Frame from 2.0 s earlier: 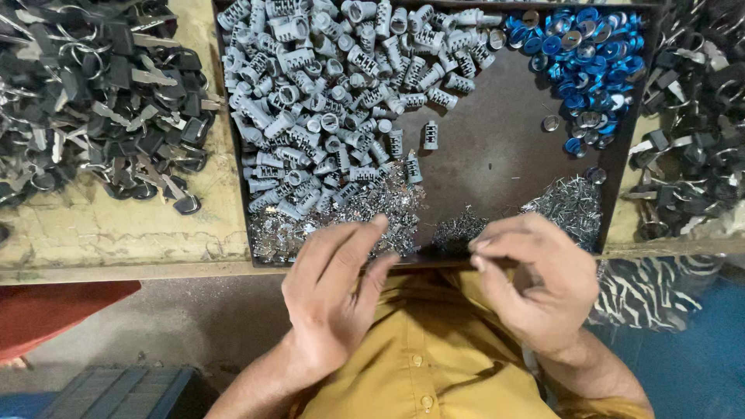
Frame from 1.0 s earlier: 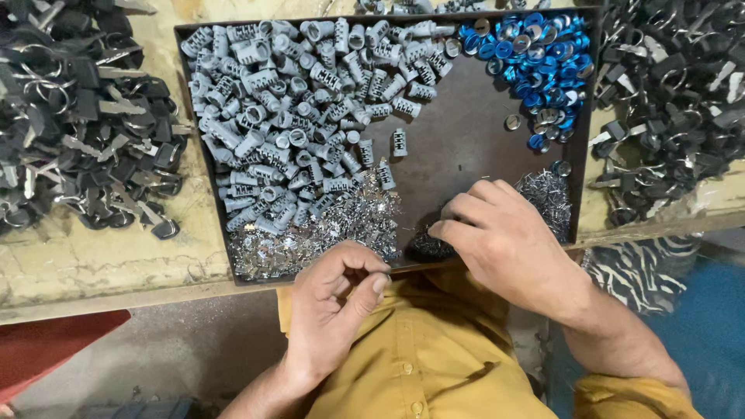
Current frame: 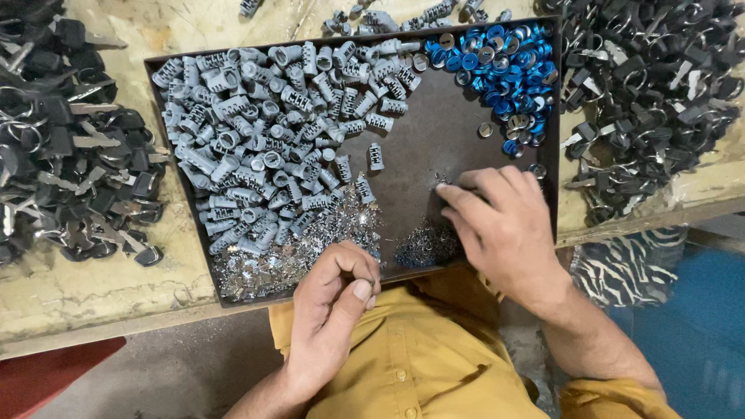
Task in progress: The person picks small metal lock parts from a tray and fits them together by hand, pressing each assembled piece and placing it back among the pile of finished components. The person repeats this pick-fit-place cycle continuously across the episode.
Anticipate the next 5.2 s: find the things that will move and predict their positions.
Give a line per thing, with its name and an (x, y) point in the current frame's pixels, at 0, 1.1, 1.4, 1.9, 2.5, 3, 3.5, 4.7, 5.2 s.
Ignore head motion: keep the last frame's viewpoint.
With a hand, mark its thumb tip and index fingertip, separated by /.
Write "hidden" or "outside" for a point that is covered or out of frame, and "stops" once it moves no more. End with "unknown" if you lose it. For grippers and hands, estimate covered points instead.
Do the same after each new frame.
left hand: (366, 283)/(365, 286) (373, 284)/(369, 282) (373, 283)/(368, 283) (369, 280)/(367, 281) (369, 280)/(365, 283) (370, 276)/(367, 279) (371, 275)/(368, 277) (406, 276)/(404, 276) (425, 274)/(426, 276)
right hand: (451, 214)/(443, 191) (469, 180)/(464, 164) (471, 181)/(465, 164) (467, 175)/(458, 162) (482, 166)/(479, 154) (485, 162)/(477, 153) (489, 162)/(477, 155) (444, 269)/(446, 257) (452, 280)/(450, 272)

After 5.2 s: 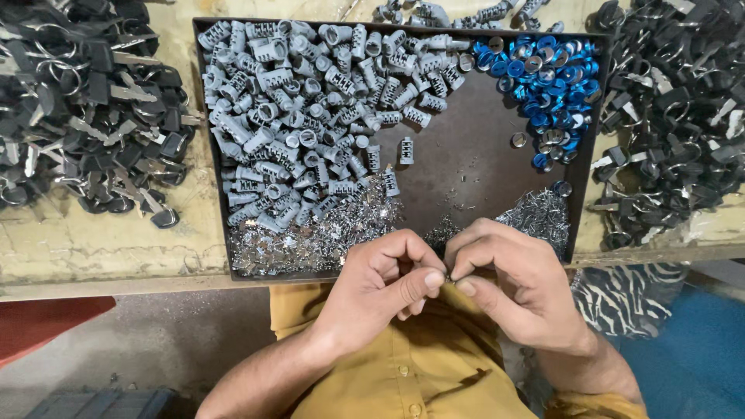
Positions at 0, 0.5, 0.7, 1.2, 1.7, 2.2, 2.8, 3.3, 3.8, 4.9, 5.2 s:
small metal lock shutter: (447, 277) (447, 278) (440, 270) (430, 264) (416, 270) (429, 281) (451, 273) (451, 273) (452, 270) (459, 268) (456, 263)
left hand: (437, 276)/(436, 278) (438, 282)/(434, 282) (435, 274)/(434, 271) (420, 266)/(422, 267) (408, 268)/(408, 275) (422, 280)/(418, 282) (441, 268)/(440, 271) (441, 270)/(440, 271) (445, 271)/(441, 272) (451, 270)/(447, 271) (448, 266)/(447, 267)
right hand: (463, 285)/(462, 277) (459, 284)/(464, 272) (466, 249)/(465, 225) (479, 176)/(454, 162) (546, 244)/(542, 225) (551, 239)/(558, 230) (451, 276)/(467, 272) (454, 276)/(468, 270) (454, 276)/(469, 267) (465, 270)/(476, 263) (455, 268)/(467, 256)

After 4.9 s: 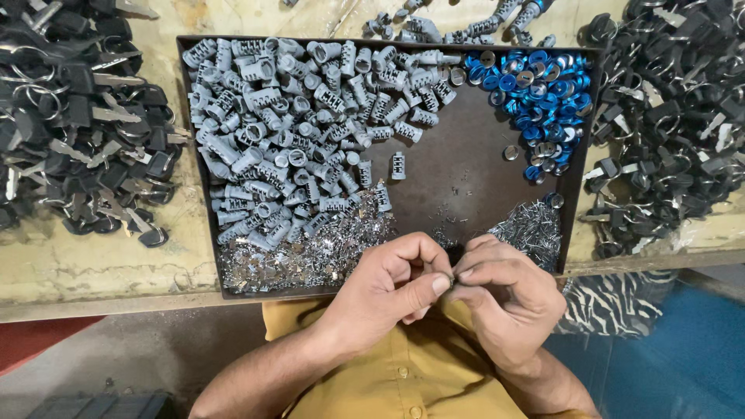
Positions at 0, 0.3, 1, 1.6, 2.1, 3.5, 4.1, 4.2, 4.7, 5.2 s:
grey lock cylinder: (382, 198) (382, 198) (382, 198) (433, 256) (444, 273) (423, 276) (429, 263) (430, 265) (435, 276) (445, 273)
small metal lock shutter: (453, 279) (450, 274) (400, 264) (415, 276) (428, 285) hidden hidden hidden hidden hidden
left hand: (445, 281)/(441, 282) (442, 277)/(441, 277) (393, 263)/(391, 270) (411, 277)/(402, 280) (420, 284)/(416, 285) (419, 284)/(413, 275) (417, 283)/(422, 265) (416, 284)/(421, 266) (420, 286)/(444, 246) (420, 286)/(434, 273)
right hand: (459, 281)/(469, 274) (449, 279)/(461, 266) (429, 206)/(423, 186) (443, 265)/(445, 235) (452, 276)/(446, 251) (416, 288)/(435, 269) (428, 264)/(441, 260) (429, 263)/(444, 262) (437, 264)/(449, 270) (438, 262)/(453, 267)

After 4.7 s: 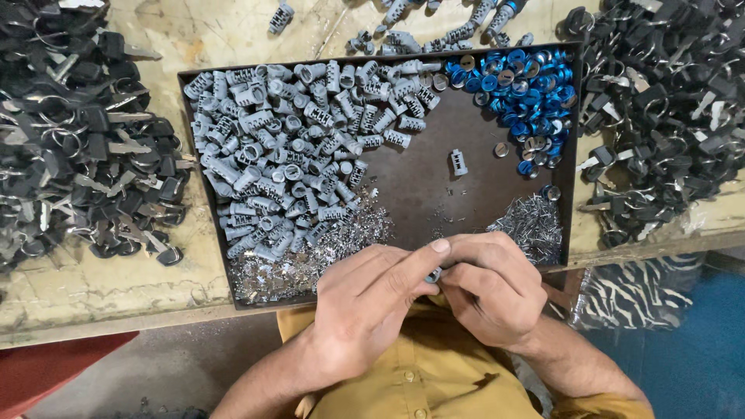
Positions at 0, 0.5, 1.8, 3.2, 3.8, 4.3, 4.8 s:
grey lock cylinder: (433, 275) (443, 272) (436, 273) (421, 263) stops
blue lock cap: hidden hidden (445, 271) (429, 262) stops
black-headed keys on a ring: hidden hidden hidden hidden hidden (613, 145) (564, 280)
left hand: (422, 287)/(439, 245) (422, 286)/(433, 272) (436, 285)/(427, 277) (424, 264)/(417, 250) (420, 259)/(414, 243) (421, 256)/(415, 239) (415, 254)/(424, 246)
right hand: (440, 264)/(450, 268) (440, 262)/(453, 266) (459, 273)/(446, 252) (571, 185)/(582, 161) (580, 156)/(580, 133) (597, 143)/(605, 130) (576, 258)/(568, 250)

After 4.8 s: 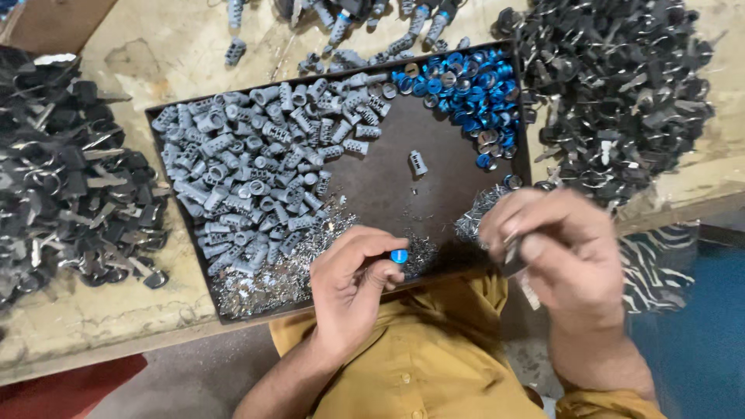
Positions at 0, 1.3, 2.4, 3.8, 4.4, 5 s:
grey lock cylinder: (395, 258) (383, 139) stops
blue lock cap: (399, 256) (390, 129) stops
black-headed keys on a ring: (518, 262) (411, 122) stops
small metal lock shutter: hidden hidden hidden (417, 265) (417, 265) (406, 277)
left hand: (392, 256)/(400, 247) (334, 258)/(325, 247) (396, 279)/(389, 276) (409, 269)/(409, 272) (411, 272)/(410, 269) (402, 281)/(401, 280)
right hand: (535, 241)/(526, 233) (387, 199)/(365, 188) (433, 246)/(443, 219) (428, 269)/(432, 258) (447, 243)/(447, 222) (517, 228)/(521, 221)

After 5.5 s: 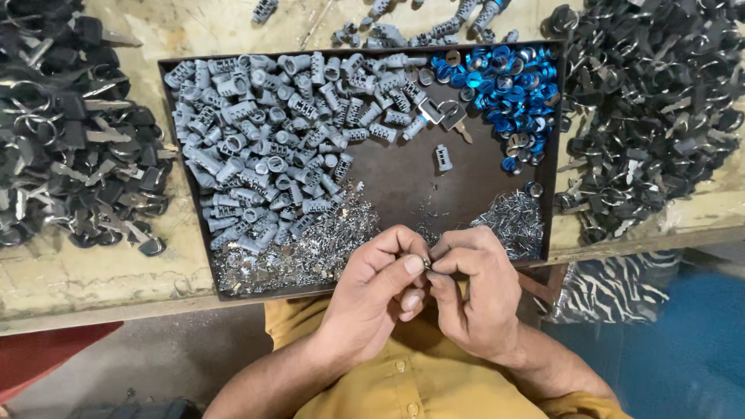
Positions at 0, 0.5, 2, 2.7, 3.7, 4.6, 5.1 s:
grey lock cylinder: (442, 158) (442, 158) (441, 156) (434, 261) (423, 277) (378, 262) (423, 268)
blue lock cap: (510, 165) (510, 165) (510, 165) (510, 165) (510, 165) (507, 164) (434, 259)
small metal lock shutter: (426, 263) (433, 268) (408, 251) (424, 267) hidden hidden hidden
left hand: (416, 258)/(420, 261) (424, 267)/(426, 268) (402, 252)/(399, 254) (415, 264)/(410, 269) (423, 278)/(402, 276) (379, 260)/(376, 260) (427, 279)/(419, 269)
right hand: (428, 267)/(442, 262) (437, 270)/(452, 263) (452, 165)/(453, 137) (446, 261)/(444, 244) (431, 270)/(440, 266) (510, 176)/(511, 161) (447, 271)/(449, 256)

